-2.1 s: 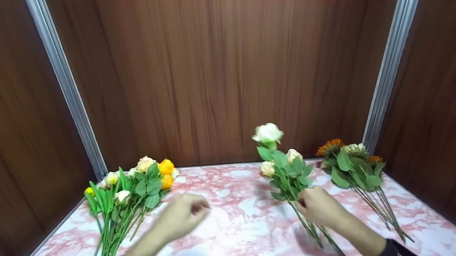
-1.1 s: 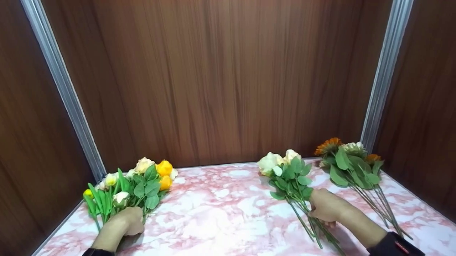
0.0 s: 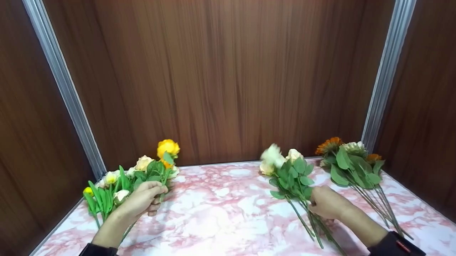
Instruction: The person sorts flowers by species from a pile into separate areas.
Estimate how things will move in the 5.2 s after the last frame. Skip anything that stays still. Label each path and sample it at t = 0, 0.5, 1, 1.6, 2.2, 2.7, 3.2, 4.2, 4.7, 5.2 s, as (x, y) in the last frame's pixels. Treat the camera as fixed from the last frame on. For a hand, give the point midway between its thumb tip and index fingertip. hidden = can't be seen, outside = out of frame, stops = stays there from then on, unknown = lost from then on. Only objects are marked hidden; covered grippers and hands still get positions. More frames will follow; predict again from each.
white rose: (286, 178) (282, 182) (274, 183) stops
yellow rose: (162, 175) (190, 166) (261, 201) (268, 200) (288, 169) (294, 184) (294, 186) (290, 185) stops
cream rose: (140, 179) (140, 179) (140, 179) (140, 179) (140, 179) (140, 179) (171, 174) (243, 162) (270, 176) (304, 161)
left hand: (171, 189) (195, 197) outside outside (206, 224) unknown
right hand: (317, 207) (312, 210) (263, 246) (265, 245) (289, 203) (314, 200) (312, 204) (265, 229) (271, 231) (310, 192)

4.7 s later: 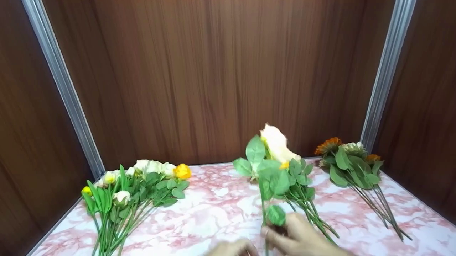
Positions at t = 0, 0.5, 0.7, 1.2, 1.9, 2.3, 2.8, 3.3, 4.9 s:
cream rose: (269, 176) (304, 161) (301, 177) stops
yellow rose: (166, 190) (166, 190) (165, 191) (171, 174) (223, 175) (222, 174) (267, 145) (292, 169) (291, 170)
white rose: (146, 184) (146, 184) (146, 184) (146, 184) (146, 184) (146, 184) (146, 184) (144, 187) (236, 192)
right hand: (270, 231) (309, 192) (318, 202) (315, 204) outside outside (288, 209) (324, 205) outside

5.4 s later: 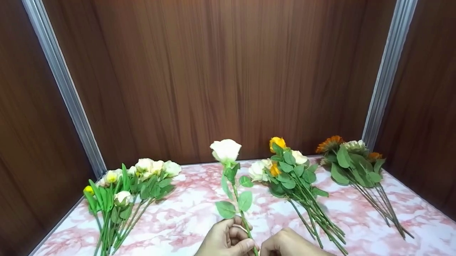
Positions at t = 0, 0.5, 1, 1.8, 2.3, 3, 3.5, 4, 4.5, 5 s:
white rose: (234, 190) (235, 181) (282, 173) (279, 176) stops
large white rose: (159, 187) (159, 187) (159, 187) (158, 188) (191, 151) (211, 182) (210, 180) (213, 181) (215, 178) (224, 170)
left hand: (256, 231) (246, 218) (158, 203) (139, 212) (193, 202) (257, 241) (257, 237) (258, 241) (256, 241) (231, 221)
right hand: outside (270, 232) (301, 201) (306, 206) (283, 220) outside outside outside outside (269, 249)

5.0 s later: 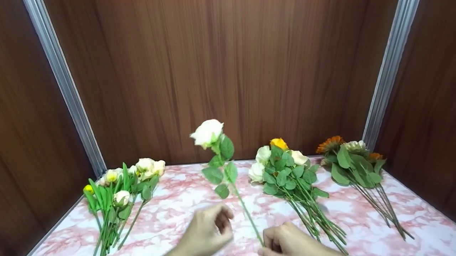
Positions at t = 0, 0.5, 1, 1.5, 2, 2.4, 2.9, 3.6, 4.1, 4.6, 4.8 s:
large white rose: (224, 169) (286, 141) (295, 167) stops
peach rose: (148, 189) (148, 189) (152, 192) (184, 175) (241, 177) (232, 162) (291, 160) (286, 168) stops
cream rose: (138, 187) (138, 187) (138, 187) (138, 187) (138, 187) (138, 187) (138, 187) (151, 185) (188, 168) (246, 185) (224, 181)
left hand: (231, 221) (145, 208) (142, 223) (170, 194) unknown
right hand: (269, 249) (303, 198) (317, 207) (305, 201) outside (273, 232) (314, 199) (318, 207) (301, 205) outside outside

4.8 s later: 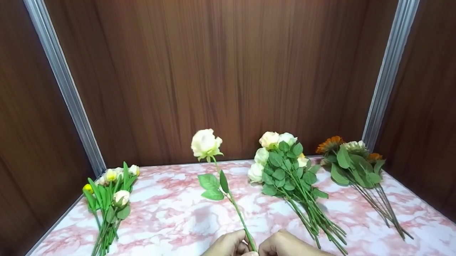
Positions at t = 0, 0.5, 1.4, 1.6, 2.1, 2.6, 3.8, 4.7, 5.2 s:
cream rose: (222, 182) (219, 182) (274, 145) (292, 142) (296, 163) stops
pale pink rosebud: (118, 211) (118, 211) (118, 211) (118, 211) (118, 211) hidden (225, 208) (263, 149) (297, 163)
right hand: outside outside (290, 207) (309, 197) (319, 205) (317, 204) outside (288, 205) (323, 198)

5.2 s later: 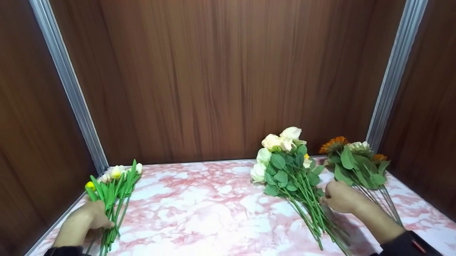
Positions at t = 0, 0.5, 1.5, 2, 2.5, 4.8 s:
pink tulip: hidden (120, 200) (206, 201) stops
left hand: (113, 220) (120, 216) (207, 218) (160, 197) (131, 214) (141, 209)
right hand: (327, 199) (326, 199) (300, 200) stops

